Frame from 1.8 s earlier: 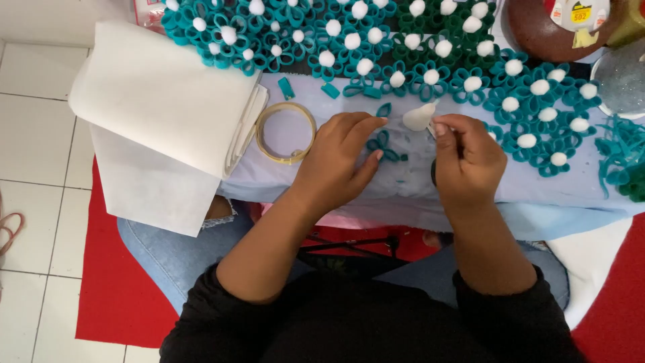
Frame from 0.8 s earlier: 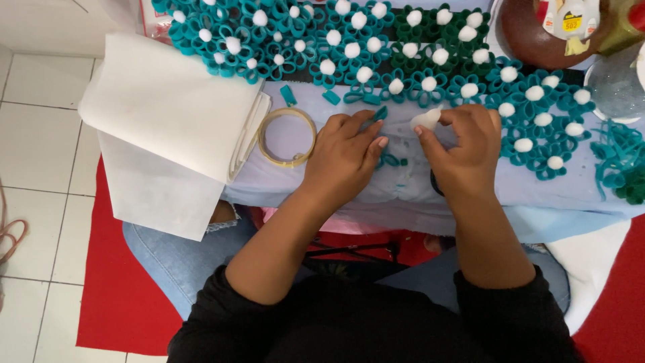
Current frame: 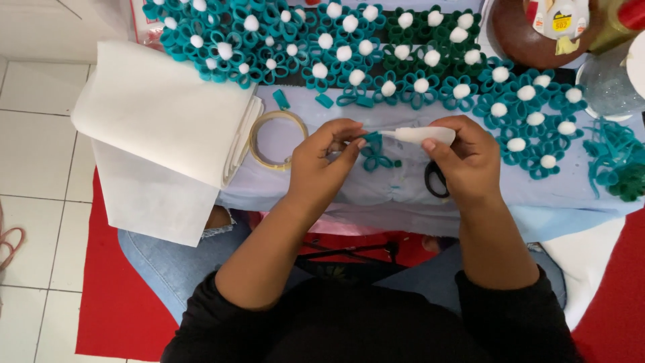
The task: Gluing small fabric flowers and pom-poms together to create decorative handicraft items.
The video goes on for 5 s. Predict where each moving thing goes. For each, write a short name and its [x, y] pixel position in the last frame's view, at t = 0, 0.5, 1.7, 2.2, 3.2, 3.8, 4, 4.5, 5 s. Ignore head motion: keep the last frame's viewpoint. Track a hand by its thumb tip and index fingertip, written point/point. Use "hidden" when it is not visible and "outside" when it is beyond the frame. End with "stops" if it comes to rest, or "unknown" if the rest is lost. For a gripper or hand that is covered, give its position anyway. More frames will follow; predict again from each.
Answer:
white glue bottle: [421, 135] [424, 138] [423, 137] [438, 141] [432, 145] [427, 143] [426, 136] [401, 137] [397, 138]
teal fabric petal loop: [372, 137] [372, 136] [368, 135] [387, 149] hidden [375, 142] [371, 136] [362, 132] [360, 133]
left hand: [363, 141]/[362, 124] [364, 143]/[362, 120] [358, 141]/[355, 120] [371, 147]/[391, 138] [373, 144]/[395, 136] [364, 148]/[356, 116] [360, 145]/[354, 111] [350, 141]/[345, 106] [350, 141]/[346, 106]
right hand: [426, 141]/[429, 131] [429, 139]/[429, 139] [427, 142]/[429, 135] [441, 143]/[443, 137] [431, 148]/[434, 146] [434, 146]/[433, 140] [432, 144]/[431, 136] [408, 141]/[408, 138] [401, 143]/[401, 138]

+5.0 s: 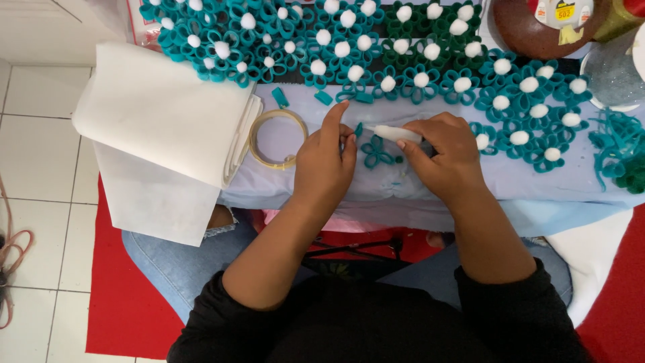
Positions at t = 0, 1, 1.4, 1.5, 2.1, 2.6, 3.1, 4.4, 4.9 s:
white glue bottle: [397, 134] [411, 116] [413, 117] [410, 122] [404, 134] [407, 123] [410, 121] [422, 112] [422, 112]
teal fabric petal loop: [359, 129] [364, 130] [368, 132] [369, 132] [364, 130] [366, 131] [365, 129] [383, 137] [400, 130]
left hand: [349, 138]/[344, 102] [356, 140]/[350, 105] [359, 141]/[364, 113] [360, 141]/[363, 113] [356, 136]/[358, 110] [357, 138]/[357, 110] [360, 137]/[352, 109] [382, 152]/[380, 133] [380, 153]/[372, 113]
right hand: [401, 139]/[401, 133] [410, 127]/[419, 120] [413, 134]/[421, 124] [419, 132]/[423, 122] [408, 132]/[412, 128] [414, 135]/[420, 127] [409, 128]/[422, 128] [375, 144]/[386, 136] [411, 122]/[410, 122]

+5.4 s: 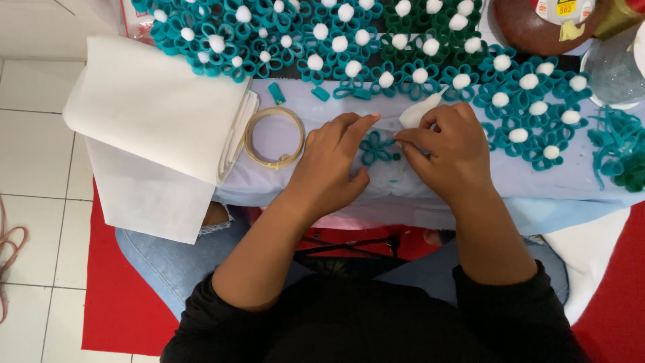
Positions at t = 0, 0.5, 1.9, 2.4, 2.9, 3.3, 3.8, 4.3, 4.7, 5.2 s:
right hand: [402, 135]/[399, 135] [393, 143]/[393, 135] [407, 145]/[406, 135] [388, 167]/[399, 146] [381, 165]/[392, 144] [386, 163]/[391, 143] [382, 162]/[389, 143] [380, 161]/[389, 144] [381, 160]/[390, 142] [400, 165]/[401, 137]

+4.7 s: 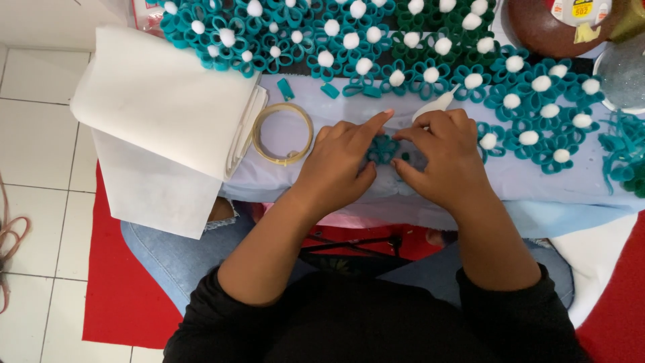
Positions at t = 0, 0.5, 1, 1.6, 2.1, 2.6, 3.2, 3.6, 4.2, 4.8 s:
black-handled scissors: hidden [443, 157] [443, 157] [443, 157] [443, 157] [443, 157] [446, 158] [442, 159] [477, 81] outside
left hand: [370, 164]/[387, 113] [369, 164]/[387, 108] [369, 161]/[386, 108] [354, 159]/[377, 106] [351, 156]/[372, 108] [353, 151]/[371, 108] [353, 151]/[372, 108] [352, 148]/[372, 110] stops
right hand: [388, 157]/[397, 138] [406, 162]/[408, 133] [393, 163]/[401, 146] [474, 119]/[478, 102] [443, 120]/[457, 121] [442, 123]/[450, 118] [450, 181]/[461, 157] [441, 180]/[453, 147] [489, 108]/[499, 81] outside

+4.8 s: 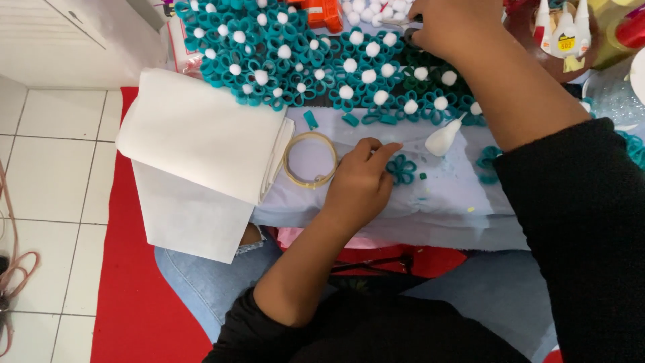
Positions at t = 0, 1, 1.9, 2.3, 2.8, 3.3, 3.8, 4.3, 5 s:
white glue bottle: [443, 137] [443, 137] [438, 140] [437, 138] [463, 122] [441, 128] [419, 149] [439, 158] [447, 159]
black-handled scissors: [411, 33] [397, 145] [407, 150] [407, 149] [407, 149] [409, 155] [434, 185] [433, 186] [438, 185]
white pom-pom: hidden [401, 88] [413, 94] [414, 95] [414, 94] [407, 103] [444, 131] stops
teal fabric flower with white center: [486, 114] [486, 114] [486, 114] [473, 98] [483, 83] [468, 83] [472, 105] [499, 123] [498, 124]
left hand: [384, 173]/[398, 146] [411, 178]/[384, 130] [420, 180]/[396, 134] [420, 181]/[398, 134] [420, 181]/[397, 135] [417, 184]/[399, 140] [438, 227]/[425, 170] [435, 233]/[425, 172] [433, 234]/[425, 175]
right hand: [421, 31]/[419, 10] [453, 147]/[464, 141] [435, 134]/[450, 151] [431, 145]/[445, 154] [454, 133]/[474, 134] [438, 141]/[446, 120] [412, 161]/[417, 155] [467, 149]/[495, 92] [465, 143]/[482, 117]

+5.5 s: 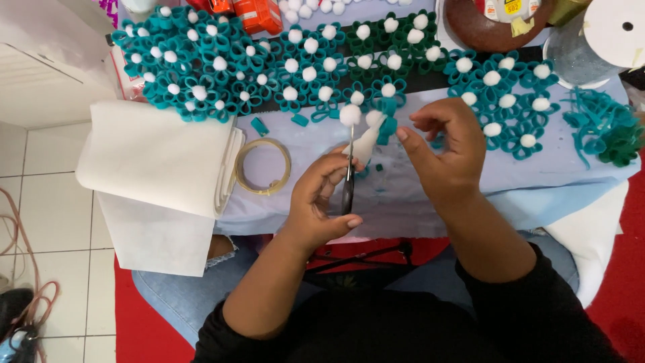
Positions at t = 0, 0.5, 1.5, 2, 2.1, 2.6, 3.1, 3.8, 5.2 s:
white glue bottle: [363, 146] [366, 150] [360, 147] [354, 144] [352, 143] [349, 145] [347, 141] [390, 134] [438, 121]
black-handled scissors: [349, 175] [359, 181] [347, 179] [343, 174] [341, 174] [338, 177] [339, 175] [347, 172] [342, 154]
white pom-pom: [350, 115] [371, 126] [351, 119] [343, 114] [341, 113] [341, 116] [335, 115] [355, 114] [383, 122]
teal fabric flower with white center: [380, 120] [392, 124] [411, 113] [422, 94] [434, 96] [429, 97] stops
left hand: [370, 221]/[354, 161] [380, 225]/[361, 167] [366, 222]/[350, 165] [357, 220]/[341, 161] [355, 220]/[337, 161] [352, 222]/[339, 164] [360, 219]/[337, 162] [371, 210]/[347, 155] [351, 176]/[336, 140]
right hand: [397, 126]/[413, 115] [411, 121]/[409, 114] [431, 114]/[431, 106] [450, 96]/[450, 84] [477, 87]/[475, 72] [444, 100]/[449, 82] [347, 175]/[346, 159] [386, 138]/[390, 127] [436, 127]/[449, 115]

